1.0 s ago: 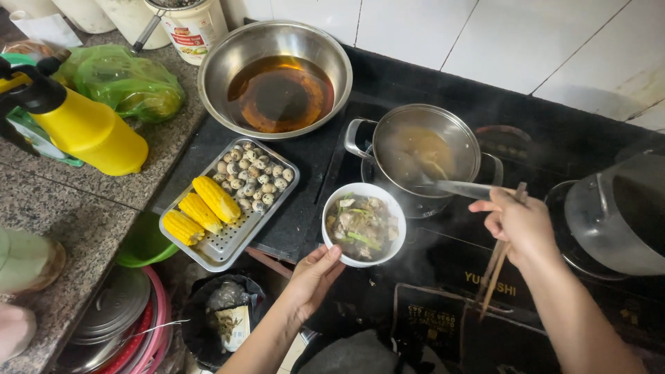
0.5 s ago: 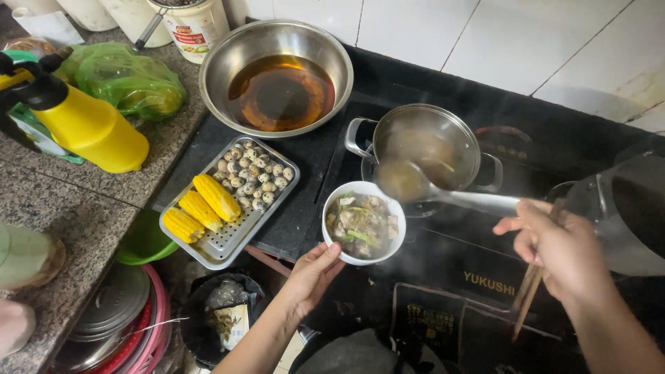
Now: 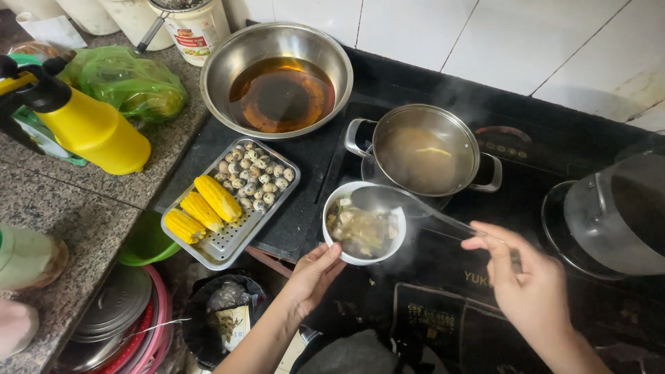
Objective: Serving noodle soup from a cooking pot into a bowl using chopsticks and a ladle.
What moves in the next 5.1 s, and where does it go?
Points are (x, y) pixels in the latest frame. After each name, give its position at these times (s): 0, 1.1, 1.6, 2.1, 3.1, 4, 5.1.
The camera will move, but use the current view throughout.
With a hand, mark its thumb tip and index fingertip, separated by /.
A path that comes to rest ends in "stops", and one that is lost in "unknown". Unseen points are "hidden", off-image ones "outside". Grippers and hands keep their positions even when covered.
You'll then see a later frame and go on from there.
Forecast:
metal ladle: (428, 215) (449, 182) (466, 176) (439, 211) (465, 164) (465, 173) (461, 160)
pair of wooden chopsticks: hidden (492, 247) (536, 249) (523, 282) (512, 240) (546, 243) (548, 220)
left hand: (338, 247)/(344, 243) (338, 245)/(344, 242) (338, 244)/(342, 244) (340, 246)/(343, 246) (341, 250)/(343, 249) (336, 241)/(343, 239) (323, 249)/(335, 242)
right hand: (494, 243)/(477, 226) (485, 184)/(477, 187) (524, 181)/(515, 186) (504, 215)/(487, 222) (504, 173)/(490, 175) (534, 176)/(520, 178) (496, 203)/(475, 169)

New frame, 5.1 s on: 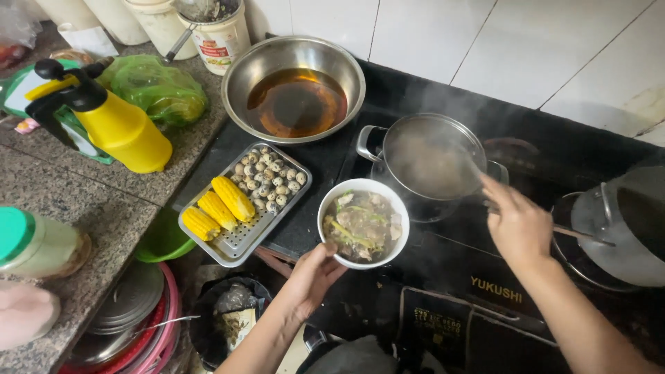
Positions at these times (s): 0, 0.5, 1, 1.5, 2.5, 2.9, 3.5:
white bowl of noodle soup: (363, 223) (343, 226) (407, 256) outside outside hidden outside
metal ladle: (470, 168) (450, 172) (450, 172) (450, 172) hidden hidden hidden
pair of wooden chopsticks: (556, 229) (498, 234) (608, 269) outside hidden hidden hidden
left hand: (335, 248)/(346, 243) (312, 249)/(322, 243) (376, 274)/(381, 255) outside/(614, 367) outside outside outside
right hand: (504, 211)/(483, 177) (492, 236)/(499, 205) outside (614, 344)/outside unknown

